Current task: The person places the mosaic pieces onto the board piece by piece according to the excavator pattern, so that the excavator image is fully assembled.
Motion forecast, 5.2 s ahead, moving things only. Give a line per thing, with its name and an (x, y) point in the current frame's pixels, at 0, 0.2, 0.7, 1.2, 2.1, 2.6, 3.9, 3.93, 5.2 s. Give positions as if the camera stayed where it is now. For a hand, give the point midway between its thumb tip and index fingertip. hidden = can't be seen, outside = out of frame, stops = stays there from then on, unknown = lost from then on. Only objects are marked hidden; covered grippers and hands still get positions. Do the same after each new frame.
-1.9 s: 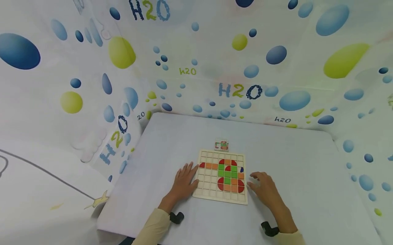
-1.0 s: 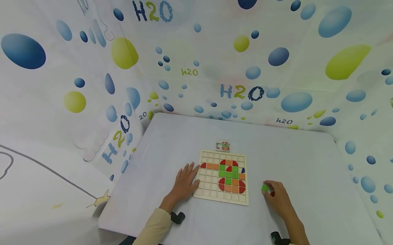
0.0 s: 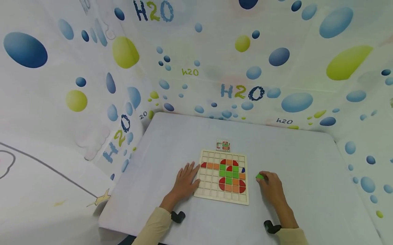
green square tile: (260, 178) (252, 172) (218, 171) (205, 172) stops
red quarter-circle tile: hidden hidden (275, 194) (275, 194) (275, 194) (275, 194) (275, 193) (275, 193) (261, 179)
right hand: (255, 176) (246, 171) (212, 170) (199, 172) (198, 172) (197, 173) (268, 192) (269, 192) (264, 193)

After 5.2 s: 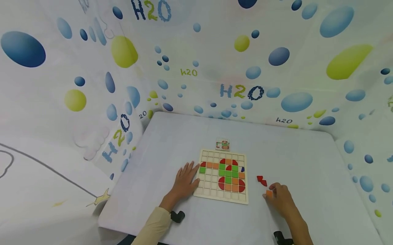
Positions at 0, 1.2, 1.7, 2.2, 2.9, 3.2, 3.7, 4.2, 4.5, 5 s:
orange square tile: (270, 193) (250, 184) (212, 174) (203, 175) stops
right hand: (262, 193) (244, 184) (205, 174) (197, 179) (196, 178) (196, 178) (197, 177) (197, 177) (197, 176) (240, 169)

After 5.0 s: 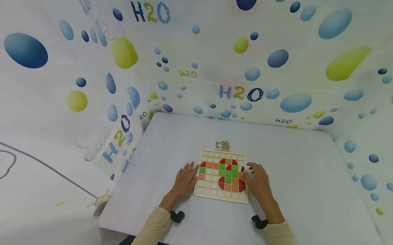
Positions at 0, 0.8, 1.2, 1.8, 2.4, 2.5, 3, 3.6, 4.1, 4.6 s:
red quarter-circle tile: (259, 177) (259, 174) (255, 177) (255, 176) (254, 175) (254, 176) (254, 173) (233, 169) (202, 179) (200, 182)
right hand: (240, 169) (256, 176) (251, 176) (250, 176) (249, 176) (249, 177) (250, 173) (225, 168) (196, 181) (195, 185)

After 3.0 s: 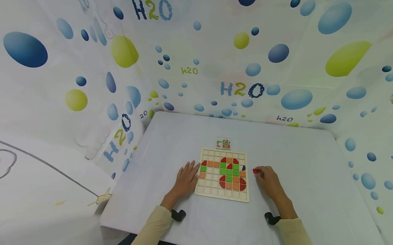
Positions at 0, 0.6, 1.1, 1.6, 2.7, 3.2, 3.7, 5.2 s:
red quarter-circle tile: (255, 171) (235, 168) (203, 178) stops
right hand: (251, 172) (226, 167) (197, 180) (196, 184) (199, 181) (252, 173) (260, 179) (261, 181)

